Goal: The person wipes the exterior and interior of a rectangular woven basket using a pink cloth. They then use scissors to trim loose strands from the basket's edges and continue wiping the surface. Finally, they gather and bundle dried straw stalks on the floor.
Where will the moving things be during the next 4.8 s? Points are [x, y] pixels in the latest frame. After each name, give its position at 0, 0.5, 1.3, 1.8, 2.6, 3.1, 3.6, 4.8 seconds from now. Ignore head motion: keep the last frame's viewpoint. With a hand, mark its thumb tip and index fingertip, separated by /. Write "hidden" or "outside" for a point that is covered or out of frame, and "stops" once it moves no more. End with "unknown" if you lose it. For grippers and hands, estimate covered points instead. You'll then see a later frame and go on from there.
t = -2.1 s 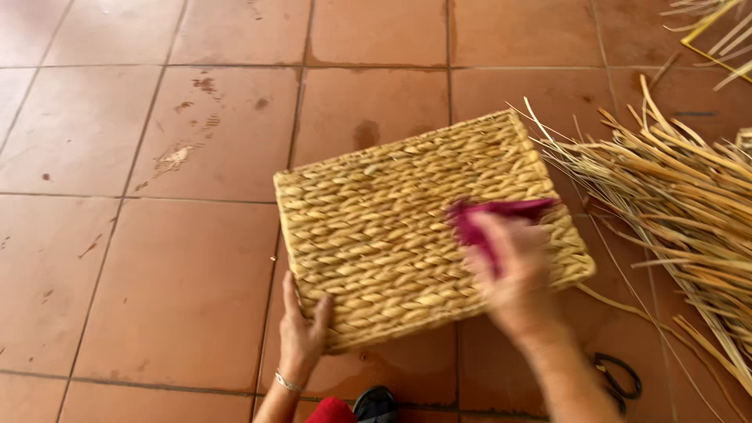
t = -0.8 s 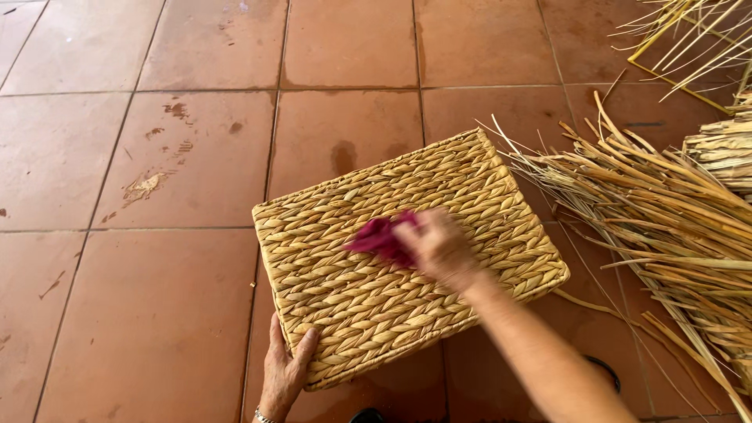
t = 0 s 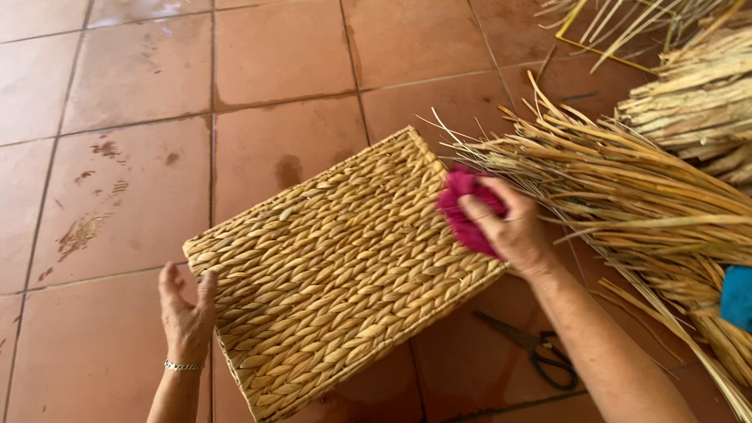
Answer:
rectangular woven basket: [347, 270] [348, 264] [356, 258] stops
dark pink cloth: [468, 209] [328, 275] [355, 270] stops
black-handled scissors: [532, 344] [532, 344] [529, 355] [574, 286] [518, 245] [512, 250] [510, 245] [557, 318]
left hand: [219, 274]/[173, 259] [366, 300]/[364, 256] [420, 218]/[425, 212] [413, 214]/[422, 205] [420, 214]/[428, 205] [421, 215]/[434, 204] [421, 216]/[432, 204] [252, 194]/[223, 186]
right hand: [470, 205]/[466, 191] [486, 274]/[490, 274] [542, 382]/[538, 351] [556, 319]/[568, 282] [512, 269]/[510, 235] [510, 272]/[504, 237] [510, 265]/[506, 233] [559, 342]/[567, 314]

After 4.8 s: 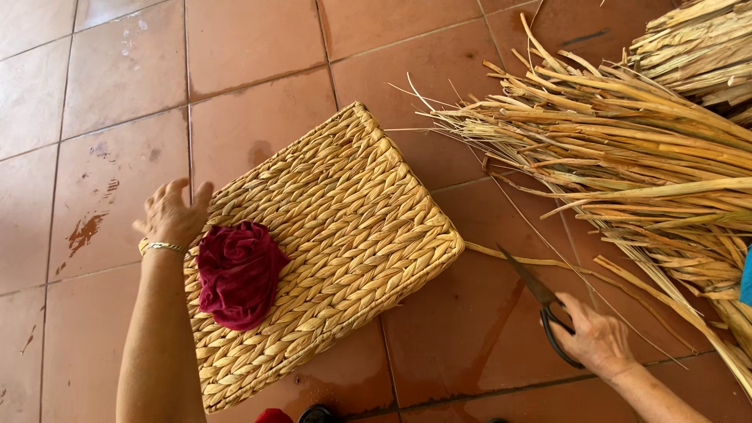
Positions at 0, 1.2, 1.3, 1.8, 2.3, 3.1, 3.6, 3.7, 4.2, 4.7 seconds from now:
rectangular woven basket: [315, 253] [284, 152] [303, 163] [309, 163] [315, 161] [344, 173] [297, 243] [299, 242] [283, 253] [283, 253]
dark pink cloth: [240, 274] [240, 274] [240, 274] [324, 308] outside [499, 153] [459, 166] [377, 137] [343, 193] [343, 193]
black-handled scissors: [545, 300] [505, 342] [505, 342] [505, 342] [505, 342] [505, 342] [505, 342] [505, 342] [505, 342] [565, 303]
left hand: [210, 187]/[186, 181] [137, 241]/[112, 225] [192, 254]/[141, 232] [199, 241]/[189, 216] [214, 223]/[180, 203] [211, 261]/[180, 231] [207, 341]/[164, 302] [210, 338]/[165, 304] [174, 311]/[160, 292] [194, 260]/[197, 258]
right hand: [550, 324]/[561, 294] [447, 186]/[469, 150] [427, 208]/[460, 176] [368, 328]/[340, 310] [313, 222]/[306, 187] [536, 107]/[554, 91] [494, 84]/[503, 80] [474, 42]/[478, 68] [428, 205]/[427, 153] [579, 328]/[587, 310]

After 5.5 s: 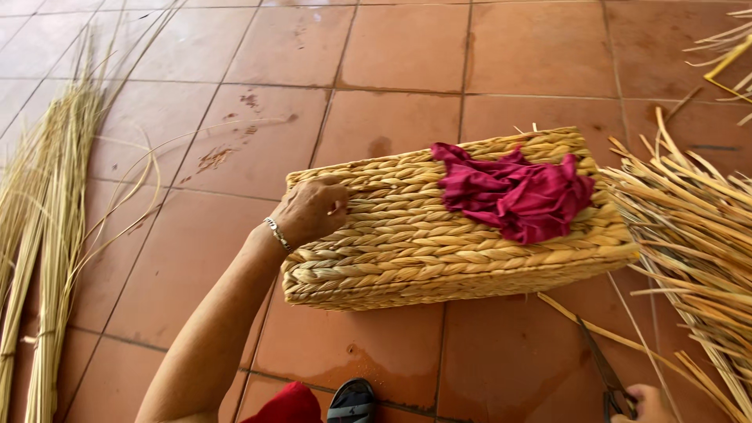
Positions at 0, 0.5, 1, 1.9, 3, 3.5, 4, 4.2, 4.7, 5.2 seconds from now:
rectangular woven basket: [456, 223] [456, 223] [456, 223] [456, 223] [456, 223] [456, 223] [456, 223] [456, 223] [456, 223] [440, 221]
black-handled scissors: [611, 382] [677, 343] [454, 244] [422, 237] [485, 262] [479, 263] [504, 240] [508, 244] [548, 273] [521, 379]
left hand: [342, 211]/[337, 209] [347, 204]/[351, 203] [363, 203]/[364, 204] [354, 206]/[358, 207] [361, 224]/[362, 224] [354, 222]/[350, 222] [405, 186]/[402, 187] [405, 186]/[402, 188] [301, 202]/[293, 181] [308, 235]/[302, 215]
right hand: [615, 401]/[627, 375] [611, 362]/[629, 309] [463, 284]/[467, 217] [429, 273]/[429, 215] [489, 303]/[498, 243] [472, 300]/[488, 241] [494, 281]/[521, 229] [500, 286]/[525, 233] [544, 319]/[551, 259] [530, 406]/[524, 366]

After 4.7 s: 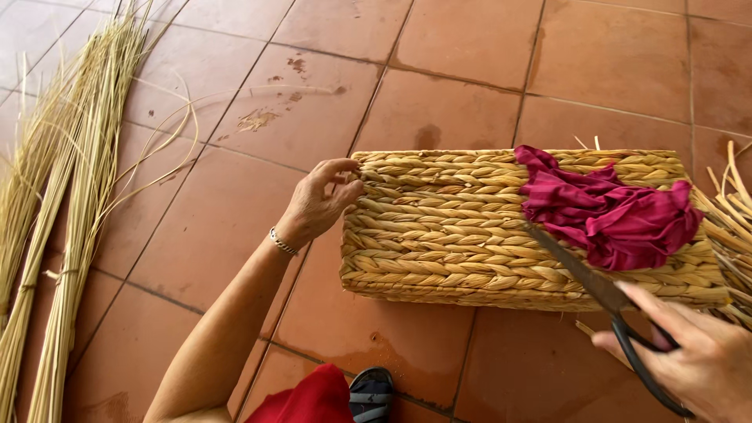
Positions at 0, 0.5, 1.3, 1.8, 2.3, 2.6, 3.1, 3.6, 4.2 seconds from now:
rectangular woven basket: [529, 230] [514, 230] [499, 237] [499, 223] [478, 230] [474, 234] [543, 239] [459, 222] [462, 184]
dark pink cloth: [609, 211] [609, 211] [563, 194] [413, 263] [690, 257] [652, 290] [613, 231] [581, 284] [601, 242]
black-handled scissors: [611, 300] [536, 393] [556, 400] stops
left hand: [361, 184]/[353, 160] [361, 219]/[353, 196] [349, 216]/[343, 196] [345, 215]/[336, 191] [338, 212]/[324, 194] [335, 213]/[321, 195] [481, 339]/[500, 233] [413, 296]/[408, 202] [277, 269]/[273, 162]
right hand: [599, 347]/[618, 287] [545, 422]/[542, 381] [538, 214]/[551, 195] [400, 287]/[393, 275] [718, 280]/[728, 266] [694, 269]/[675, 258] [588, 273]/[574, 253] [582, 291]/[582, 282] [590, 222]/[575, 203]

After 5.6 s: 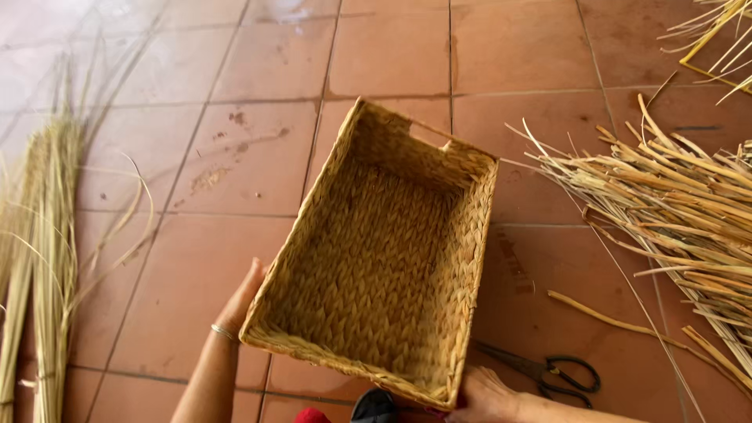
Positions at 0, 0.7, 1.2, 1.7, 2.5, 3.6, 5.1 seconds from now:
rectangular woven basket: [376, 258] [367, 238] [378, 227] [382, 224] [382, 233] [414, 235] [458, 161]
dark pink cloth: [444, 408] [445, 394] [497, 242] [387, 373] [423, 345] [531, 235] [512, 162]
left hand: [260, 260]/[296, 259] [273, 258]/[277, 224] [298, 245]/[308, 213] [286, 239]/[287, 205] [303, 252]/[304, 219] [349, 314]/[348, 277] [422, 261]/[380, 207]
right hand: [445, 414]/[433, 370] [431, 400]/[423, 380] [486, 251]/[499, 225] [393, 396]/[385, 377] [431, 357]/[423, 345] [530, 223]/[523, 216] [484, 181]/[489, 179]

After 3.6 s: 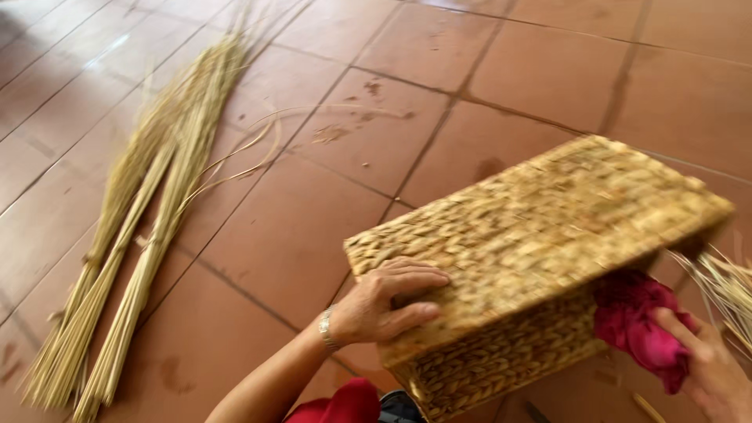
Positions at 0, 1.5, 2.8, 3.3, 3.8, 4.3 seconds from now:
rectangular woven basket: [529, 270] [602, 215] [535, 246] [481, 256] hidden hidden
dark pink cloth: [640, 323] [687, 244] [571, 197] hidden hidden hidden
thick tied straw bundle: [182, 176] [182, 176] [182, 176] [182, 176] [57, 232] [190, 243]
left hand: [437, 316]/[447, 280] [516, 297]/[499, 227] [495, 309]/[486, 293] [344, 323]/[345, 316] [151, 362]/[88, 354] [290, 377]/[275, 359]
right hand: [646, 310]/[635, 298] [637, 249]/[642, 249] [474, 245]/[469, 199] unknown

